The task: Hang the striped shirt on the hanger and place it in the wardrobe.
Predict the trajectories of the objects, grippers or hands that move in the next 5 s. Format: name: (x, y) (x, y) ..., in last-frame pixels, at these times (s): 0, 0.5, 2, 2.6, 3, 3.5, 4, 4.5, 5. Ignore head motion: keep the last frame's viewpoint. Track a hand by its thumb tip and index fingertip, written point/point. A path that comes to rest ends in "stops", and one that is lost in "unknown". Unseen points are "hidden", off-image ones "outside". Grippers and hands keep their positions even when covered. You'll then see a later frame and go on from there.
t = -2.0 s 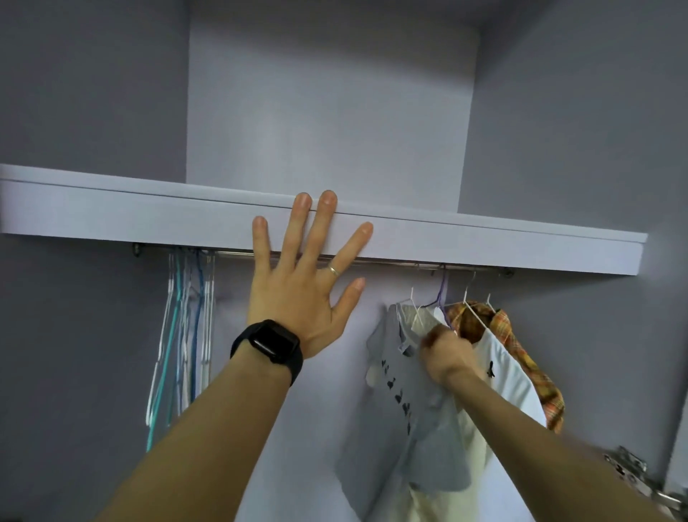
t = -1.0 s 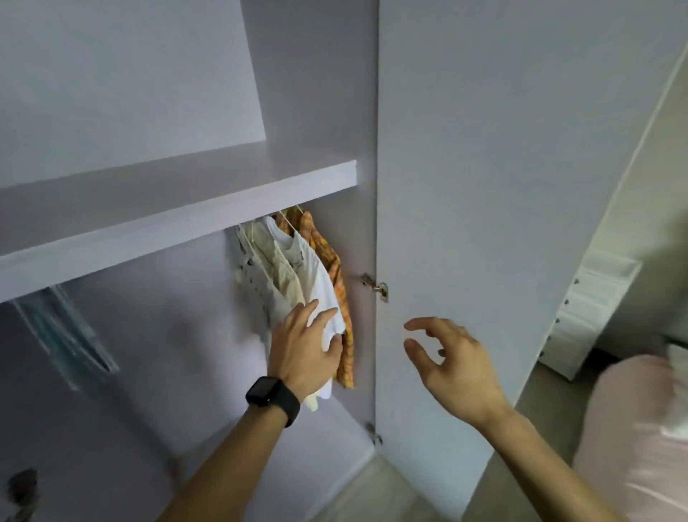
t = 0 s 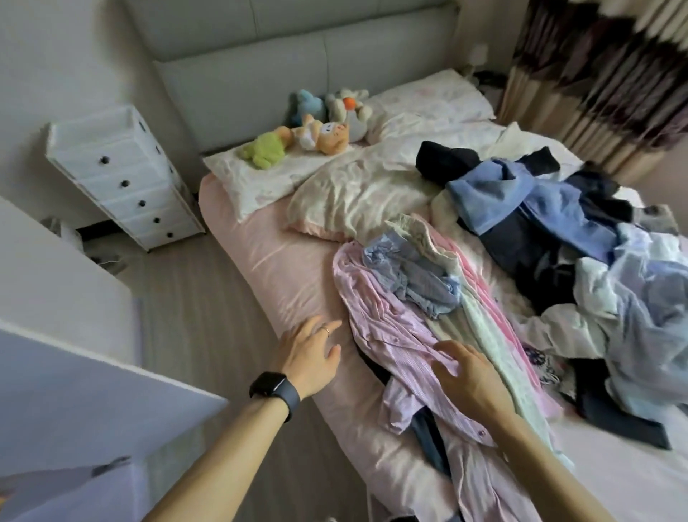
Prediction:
blue striped shorts: (412, 274) (412, 274) (272, 334) (113, 405) (183, 411) (194, 358) (149, 448) outside outside
left hand: (336, 345)/(337, 320) (381, 323)/(377, 308) (219, 306)/(222, 300) outside (15, 492)/(43, 449) (144, 435)/(132, 416) outside outside unknown
right hand: (431, 363)/(431, 348) (446, 308)/(456, 295) (295, 401)/(310, 338) (149, 353)/(153, 351) (19, 359)/(18, 349) (115, 304)/(70, 295) (179, 334)/(175, 337) outside outside

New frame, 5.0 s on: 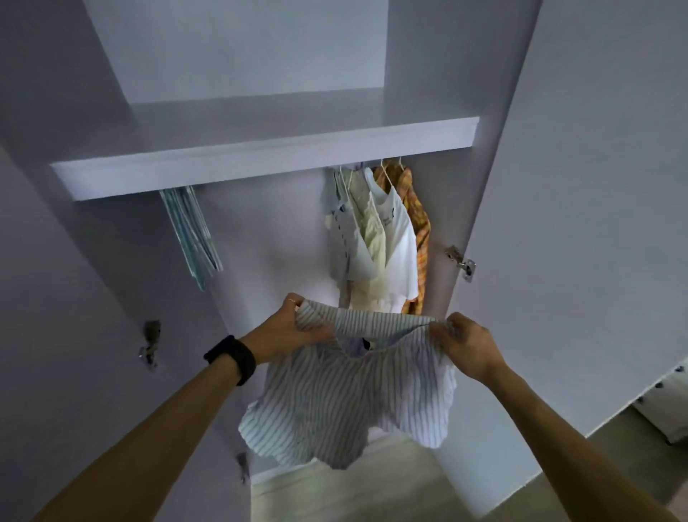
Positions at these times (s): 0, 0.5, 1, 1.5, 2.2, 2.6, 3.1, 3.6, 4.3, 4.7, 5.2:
blue striped shorts: (349, 382) (349, 346) (337, 382) (206, 378) (174, 387) (171, 391) (169, 396) (195, 392) (321, 435) (304, 452) (317, 457)
white wire hanger: hidden hidden hidden hidden (202, 232) (196, 230) (207, 206) (303, 254) (314, 348) (300, 360) (346, 327)
left hand: (327, 323)/(313, 313) (329, 310)/(330, 281) (309, 316)/(298, 313) (159, 312)/(162, 294) (109, 313)/(101, 288) (102, 317)/(100, 291) (102, 322)/(102, 295) (179, 328)/(176, 312) (280, 400)/(308, 388) (271, 437)/(297, 422) (279, 407)/(295, 386)
right hand: (434, 323)/(445, 338) (347, 312)/(339, 302) (322, 319)/(319, 307) (244, 270)/(243, 261) (209, 255)/(208, 254) (195, 253)/(203, 254) (224, 221)/(224, 241) (323, 280)/(327, 307) (392, 381)/(381, 365) (353, 350)/(347, 368) (338, 294)/(348, 314)

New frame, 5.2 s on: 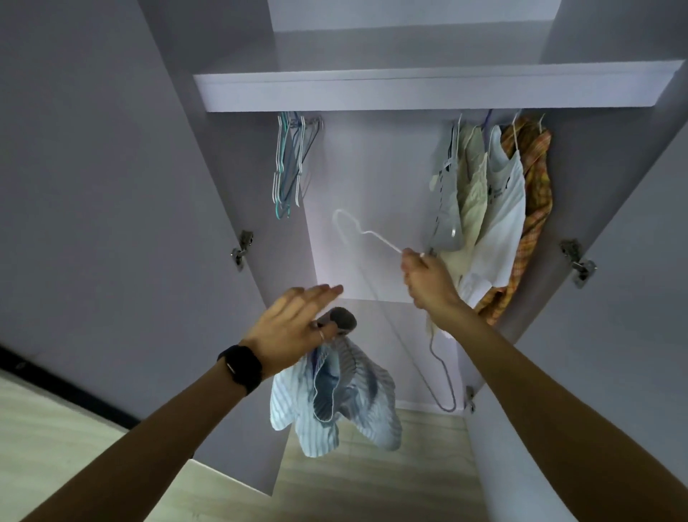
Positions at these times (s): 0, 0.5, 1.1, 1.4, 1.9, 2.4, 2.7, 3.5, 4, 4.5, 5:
blue striped shorts: (333, 387) (347, 346) (334, 384) (351, 358) (290, 341) (331, 330) (335, 329) (363, 324) (320, 335) stops
white wire hanger: (400, 285) (402, 297) (419, 303) (434, 306) (434, 251) (401, 201) (374, 265) (360, 269) (316, 269) (291, 274) (318, 265)
left hand: (315, 332)/(334, 320) (319, 299)/(312, 298) (302, 349)/(296, 332) (286, 311)/(289, 309) (335, 261)/(333, 269) (334, 240)/(336, 247) (278, 217)/(275, 230) (347, 253)/(353, 265) (340, 250)/(338, 259) (299, 250)/(297, 264) (332, 247)/(323, 260)
right hand: (403, 250)/(406, 272) (397, 293)/(397, 302) (419, 295)/(415, 294) (441, 310)/(433, 301) (471, 242)/(464, 257) (444, 194)/(426, 205) (404, 261)/(407, 282) (355, 232)/(381, 254) (408, 277)/(405, 289) (420, 319)/(422, 324) (385, 299)/(382, 296)

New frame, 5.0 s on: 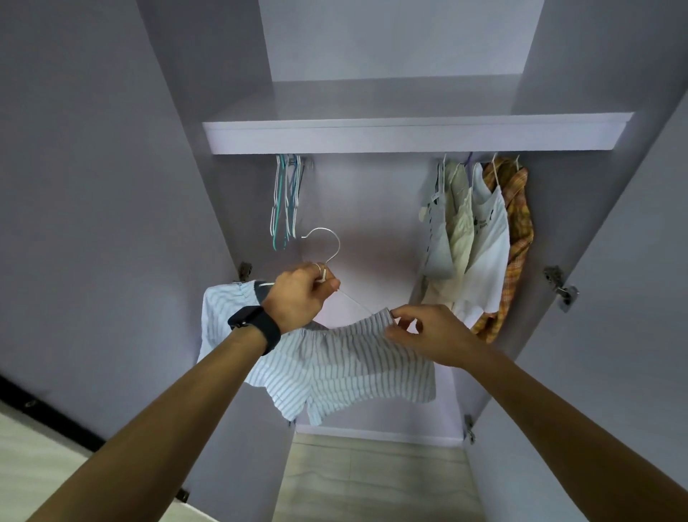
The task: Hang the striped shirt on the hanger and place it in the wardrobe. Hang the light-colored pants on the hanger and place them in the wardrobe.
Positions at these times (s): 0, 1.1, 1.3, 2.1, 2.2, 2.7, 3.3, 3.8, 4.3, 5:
blue striped shorts: (323, 361) (387, 349) (399, 338) (409, 252) (409, 246) (411, 235) (423, 219) stops
white wire hanger: (323, 296) (384, 280) (396, 262) (434, 193) (438, 186) (423, 180) (434, 160) hidden hidden hidden
left hand: (334, 279)/(326, 291) (373, 266)/(365, 244) (360, 245)/(358, 216) (370, 168)/(367, 134) (370, 169)/(366, 136) (365, 174)/(366, 137) (435, 278)/(432, 236) (539, 433)/(571, 412) outside unknown
right hand: (386, 328)/(383, 324) (409, 317)/(415, 323) (414, 300)/(417, 304) (432, 216)/(434, 219) (434, 207)/(438, 209) (422, 205)/(437, 204) (496, 278)/(492, 269) outside outside unknown

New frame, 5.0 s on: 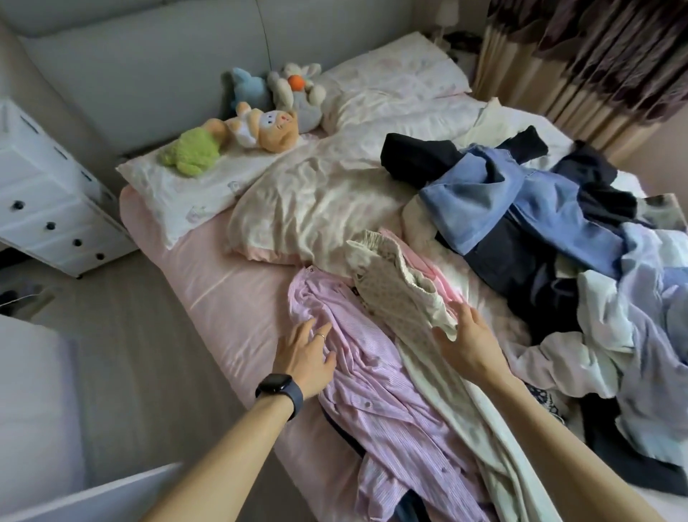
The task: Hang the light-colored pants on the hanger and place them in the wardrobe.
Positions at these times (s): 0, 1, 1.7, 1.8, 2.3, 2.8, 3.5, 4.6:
cream patterned pants: (441, 361) (412, 336) outside outside hidden hidden hidden hidden
left hand: (332, 349)/(329, 318) (365, 302)/(368, 307) (107, 508)/(157, 421) outside unknown
right hand: (435, 331)/(450, 306) (413, 313)/(411, 310) (291, 428)/(249, 386) outside unknown

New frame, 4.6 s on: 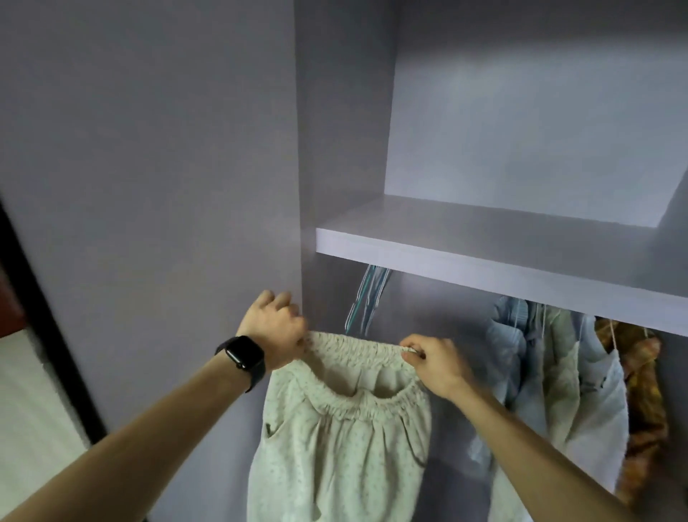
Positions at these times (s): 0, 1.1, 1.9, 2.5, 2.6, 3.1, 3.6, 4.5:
cream patterned pants: (342, 430) (290, 407) (282, 414) (310, 475) (325, 495) outside outside (453, 491)
white wire hanger: hidden (375, 301) (396, 294) (420, 370) (422, 357) (436, 404) (490, 386) (485, 343)
left hand: (300, 340)/(292, 331) (272, 331)/(279, 312) (267, 330)/(269, 317) (306, 352)/(303, 356) (328, 363)/(334, 354) (370, 374)/(394, 391) (410, 384)/(449, 348) (435, 294)/(441, 262)
right hand: (401, 352)/(399, 348) (368, 312)/(366, 329) (402, 311)/(403, 319) (462, 438)/(463, 469) (477, 439)/(476, 474) (475, 483)/(463, 468) (534, 344)/(521, 351) (519, 344)/(523, 349)

